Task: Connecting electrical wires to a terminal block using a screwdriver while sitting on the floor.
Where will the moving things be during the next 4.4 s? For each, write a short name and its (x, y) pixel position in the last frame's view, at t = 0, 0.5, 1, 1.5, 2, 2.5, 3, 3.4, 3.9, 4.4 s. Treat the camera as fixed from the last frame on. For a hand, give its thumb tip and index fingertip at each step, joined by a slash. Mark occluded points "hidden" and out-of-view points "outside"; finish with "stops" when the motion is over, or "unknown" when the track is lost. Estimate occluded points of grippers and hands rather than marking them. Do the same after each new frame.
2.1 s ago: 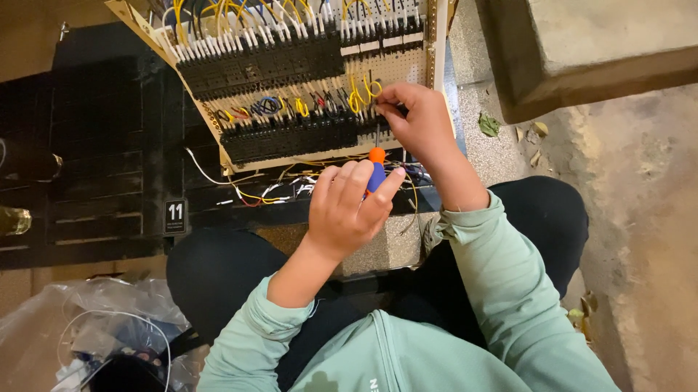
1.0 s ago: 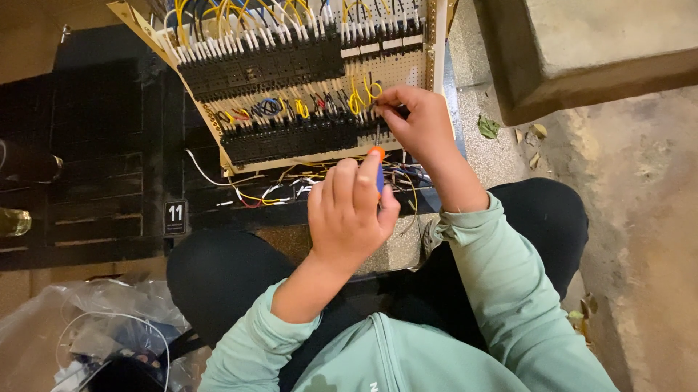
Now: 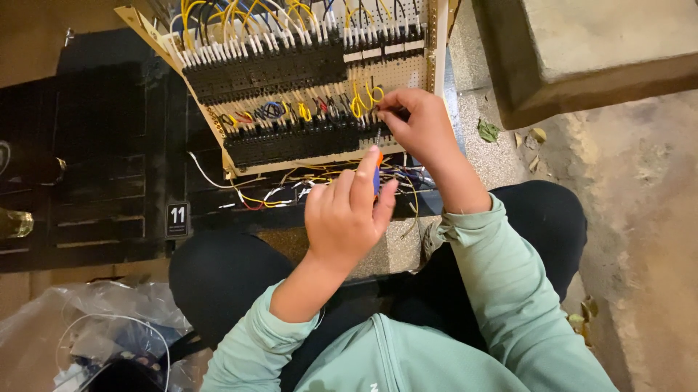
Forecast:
orange and blue screwdriver: (376, 170) (377, 172) (375, 169) (378, 168) (378, 168) (384, 167) (385, 172) (380, 163) (373, 159) (380, 185)
left hand: (396, 181)/(378, 144) (396, 182)/(380, 145) (396, 178)/(375, 142) (388, 184)/(384, 156) (390, 184)/(384, 167) (399, 183)/(396, 162) (393, 202)/(423, 196) (384, 192)/(425, 191) (384, 179)/(405, 181) (394, 216)/(401, 235)
right hand: (385, 117)/(381, 110) (385, 115)/(383, 108) (384, 115)/(381, 111) (366, 122)/(382, 112) (366, 118)/(379, 111) (377, 112)/(380, 105) (381, 113)/(381, 108) (380, 114)/(382, 114) (381, 118)/(382, 114) (417, 165)/(432, 163)

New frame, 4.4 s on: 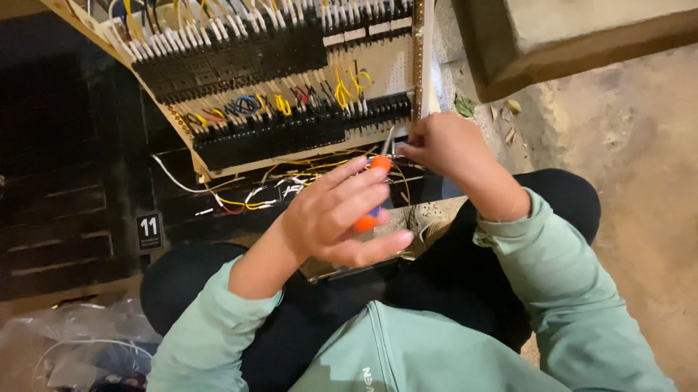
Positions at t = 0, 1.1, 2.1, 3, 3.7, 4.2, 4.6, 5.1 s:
bunch of loose coloured wires: (311, 177) (332, 187) (329, 188) (335, 191) (340, 180) (334, 177) (339, 171) (313, 176)
left hand: (394, 209)/(408, 231) (308, 185)/(307, 185) (321, 176)/(311, 176) (325, 183)/(311, 169) (322, 185)/(310, 190) (315, 191)/(307, 190) (312, 187)/(308, 186) (276, 169)/(271, 169)
right hand: (405, 151)/(419, 148) (366, 156)/(365, 154) (334, 158)/(336, 157) (336, 158)/(335, 154) (375, 184)/(363, 155) (377, 219)/(370, 206) (386, 177)/(391, 168) (342, 195)/(337, 185)

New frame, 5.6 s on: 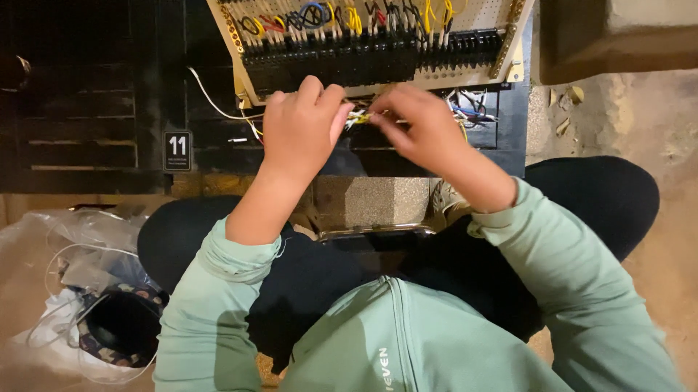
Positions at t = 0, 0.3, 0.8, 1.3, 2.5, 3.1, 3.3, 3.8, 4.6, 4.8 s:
orange and blue screwdriver: hidden hidden hidden (453, 147) hidden outside outside outside outside outside
short dark wire with white ends: hidden (404, 97) (447, 88) (483, 88) outside outside outside outside outside hidden
bunch of loose coloured wires: (360, 118) (378, 114) (416, 119) stops
left hand: (350, 102)/(335, 100) (361, 131)/(364, 107) (399, 133)/(386, 87) (484, 141)/(482, 141) outside (530, 13)/outside outside outside outside outside
right hand: (373, 119)/(374, 116) (409, 93)/(408, 87) (456, 76)/(449, 73) (487, 41)/(490, 37) (473, 12)/(472, 17) (479, 16)/(477, 5) (465, 15)/(476, 14) (477, 6)/(478, 13) outside/(485, 12) (475, 13)/(479, 16)

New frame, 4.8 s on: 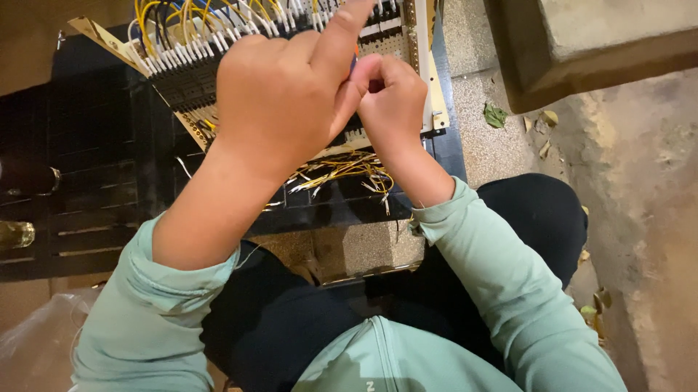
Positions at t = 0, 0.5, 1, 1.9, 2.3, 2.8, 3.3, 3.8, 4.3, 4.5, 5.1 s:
orange and blue screwdriver: (353, 63) (352, 59) (353, 63) (346, 55) hidden hidden hidden hidden hidden hidden (346, 49)
left hand: (366, 45)/outside (363, 51)/outside (363, 52)/outside (367, 49)/outside (362, 42)/outside (346, 68)/outside (382, 79)/(413, 8) (366, 52)/outside (348, 52)/outside (378, 65)/(411, 10) (360, 61)/outside
right hand: (360, 86)/(359, 89) (364, 83)/(365, 88) (361, 72)/(368, 83) (355, 77)/(358, 79) (360, 71)/(368, 78) (355, 66)/(363, 69) (375, 67)/(389, 86) (369, 62)/(368, 73) (359, 65)/(368, 76) (358, 63)/(374, 80) (365, 67)/(374, 80)

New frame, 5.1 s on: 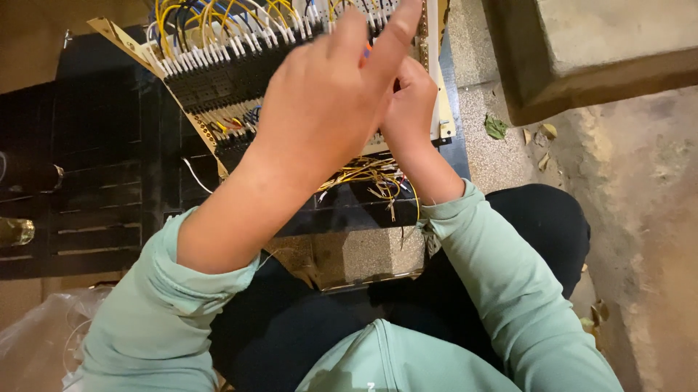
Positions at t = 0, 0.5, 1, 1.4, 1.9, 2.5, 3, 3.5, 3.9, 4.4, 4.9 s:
orange and blue screwdriver: (365, 54) (345, 65) (323, 76) (286, 83) (324, 114) (348, 104) (342, 116) (341, 116) (333, 120) (342, 77) (346, 71)
short dark wire with white ends: hidden hidden (372, 85) (379, 76) (379, 72) (381, 87) (374, 96) (375, 79) (373, 72) (376, 68) (371, 62)
left hand: (377, 67)/outside (382, 76)/(425, 28) (331, 84)/(313, 61) (279, 91)/(265, 89) (347, 106)/(353, 101) (371, 86)/(375, 95) (370, 88)/(371, 81) (371, 77)/(374, 77) (362, 81)/(366, 83) (360, 72)/(360, 73) (358, 72)/(357, 49)
right hand: (376, 73)/(384, 86) (379, 76)/(383, 84) (378, 105)/(376, 98) (391, 81)/(390, 79) (391, 73)/(385, 72) (396, 82)/(387, 90) (373, 107)/(386, 61) (370, 81)/(365, 51) (384, 80)/(375, 68) (386, 71)/(383, 61) (375, 85)/(378, 65)

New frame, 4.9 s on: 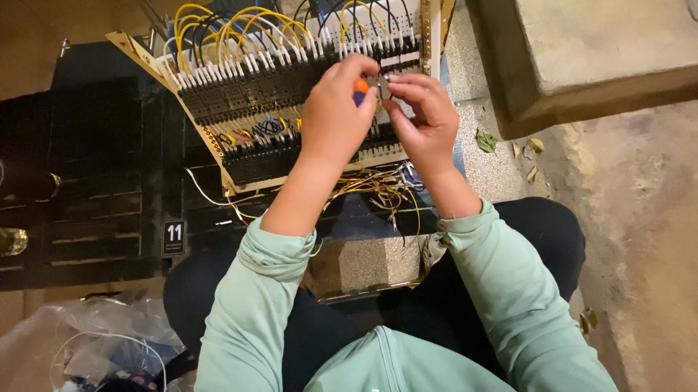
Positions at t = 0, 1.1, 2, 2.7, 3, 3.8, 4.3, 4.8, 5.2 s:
orange and blue screwdriver: (359, 93) (328, 88) (371, 119) (377, 118) (357, 135) (339, 193) (349, 206) (350, 214) (349, 186)
short dark wire with white ends: (383, 85) hidden (384, 95) (387, 94) (386, 97) stops
left hand: (369, 94)/(371, 73) (393, 92)/(393, 87) (379, 119)/(376, 109) (382, 115)/(374, 107) (368, 126)/(365, 113) (354, 194)/(350, 169) (368, 204)/(355, 193) (372, 212)/(358, 203) (375, 172)/(364, 163)
right hand: (385, 106)/(390, 88) (396, 113)/(414, 78) (392, 102)/(390, 87) (386, 109)/(390, 83) (385, 110)/(386, 102) (382, 114)/(383, 110) stops

